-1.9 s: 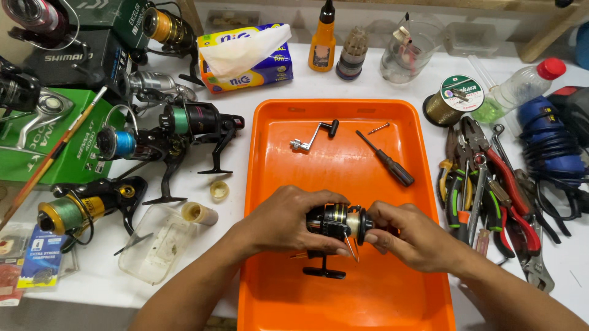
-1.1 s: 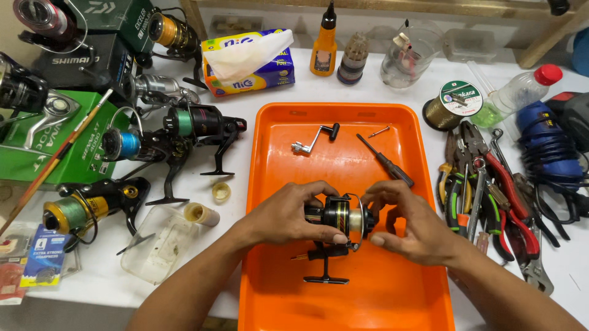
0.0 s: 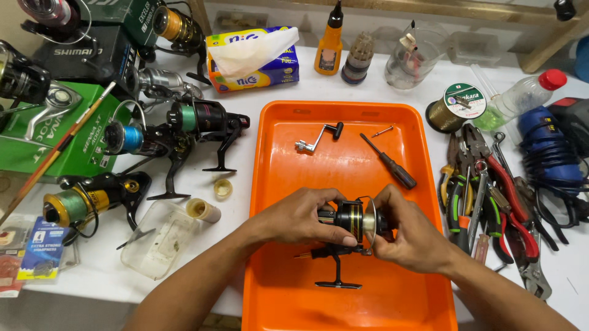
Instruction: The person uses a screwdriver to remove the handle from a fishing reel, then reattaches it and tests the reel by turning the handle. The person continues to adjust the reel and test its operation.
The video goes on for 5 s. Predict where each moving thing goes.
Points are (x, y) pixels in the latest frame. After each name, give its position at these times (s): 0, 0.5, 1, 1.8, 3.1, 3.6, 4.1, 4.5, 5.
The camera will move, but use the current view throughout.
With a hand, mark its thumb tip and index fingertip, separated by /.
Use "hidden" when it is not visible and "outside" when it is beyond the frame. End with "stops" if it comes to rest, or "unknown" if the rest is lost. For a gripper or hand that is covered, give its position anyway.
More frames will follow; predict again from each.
black and gold spinning reel with white line: (347, 221) (347, 219) (346, 215) (341, 214) (336, 212) (339, 213) (336, 232) (334, 228) (335, 222)
left hand: (352, 243)/(345, 220) (345, 245)/(345, 198) (351, 235)/(350, 202) (351, 238)/(350, 190) (347, 236)/(349, 198) (348, 236)/(352, 196) (348, 222)/(343, 242) (345, 220)/(333, 233) (349, 215)/(346, 228)
right hand: (370, 236)/(377, 217) (372, 215)/(364, 200) (379, 201)/(359, 198) (371, 230)/(362, 190) (374, 222)/(372, 207) (369, 224)/(369, 208) (375, 235)/(388, 239) (377, 233)/(381, 229) (377, 225)/(376, 208)

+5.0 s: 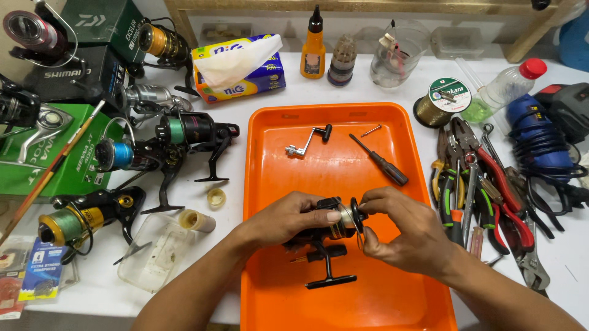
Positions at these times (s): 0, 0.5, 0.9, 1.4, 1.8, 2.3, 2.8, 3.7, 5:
black and gold spinning reel with white line: (325, 223) (326, 224) (326, 225) (329, 224) (319, 220) (317, 211) (320, 216) (324, 220) (320, 236)
left hand: (338, 216)/(337, 229) (340, 223)/(342, 227) (338, 224)/(338, 230) (344, 241)/(340, 218) (332, 215)/(332, 226) (328, 215)/(324, 212) (332, 226)/(332, 209) (335, 229)/(337, 214) (328, 229)/(325, 238)
right hand: (367, 224)/(364, 207) (365, 230)/(367, 217) (365, 234)/(368, 218) (366, 228)/(368, 220) (361, 230)/(363, 216) (367, 216)/(365, 199) (355, 228)/(352, 200) (362, 232)/(357, 206) (370, 236)/(369, 208)

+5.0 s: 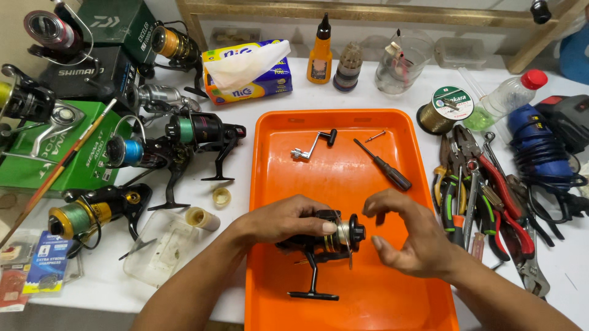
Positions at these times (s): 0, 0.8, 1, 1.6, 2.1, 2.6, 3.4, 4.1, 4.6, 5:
left hand: (333, 229)/(330, 239) (340, 238)/(336, 227) (337, 235)/(322, 239) (334, 251)/(339, 231) (336, 249)/(337, 223) (338, 244)/(337, 236) (337, 252)/(343, 226) (340, 254)/(343, 225) (342, 252)/(347, 216) (348, 254)/(349, 216)
right hand: (374, 238)/(374, 210) (362, 241)/(360, 218) (363, 248)/(363, 227) (360, 235)/(364, 239) (359, 242)/(358, 232) (357, 247)/(362, 230) (362, 236)/(366, 233) (368, 251)/(379, 249) (369, 229)/(380, 245) (369, 242)/(374, 231)

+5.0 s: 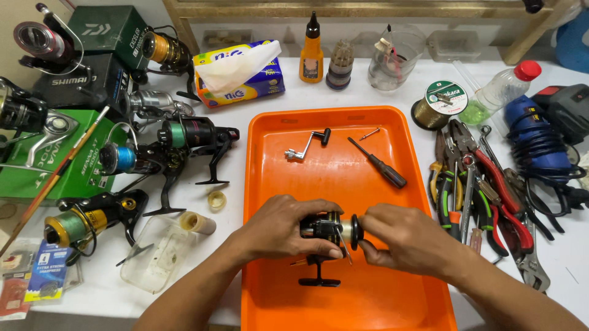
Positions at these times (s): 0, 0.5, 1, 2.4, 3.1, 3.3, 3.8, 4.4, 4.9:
black and gold spinning reel with white line: (323, 232) (322, 228) (329, 226) (330, 228) (336, 223) (334, 221) (333, 228) (327, 226) (324, 218)
left hand: (339, 255)/(340, 215) (331, 244)/(332, 210) (343, 250)/(342, 203) (342, 246)/(341, 214) (350, 243)/(339, 205) (348, 243)/(337, 203) (347, 239)/(344, 220) (338, 223)/(336, 226) (332, 232)/(330, 205)
right hand: (362, 241)/(367, 230) (358, 229)/(354, 218) (373, 233)/(365, 211) (364, 216)/(361, 221) (365, 204)/(368, 215) (363, 211)/(377, 223) (372, 229)/(383, 224) (361, 225)/(363, 214) (366, 215)/(354, 197)

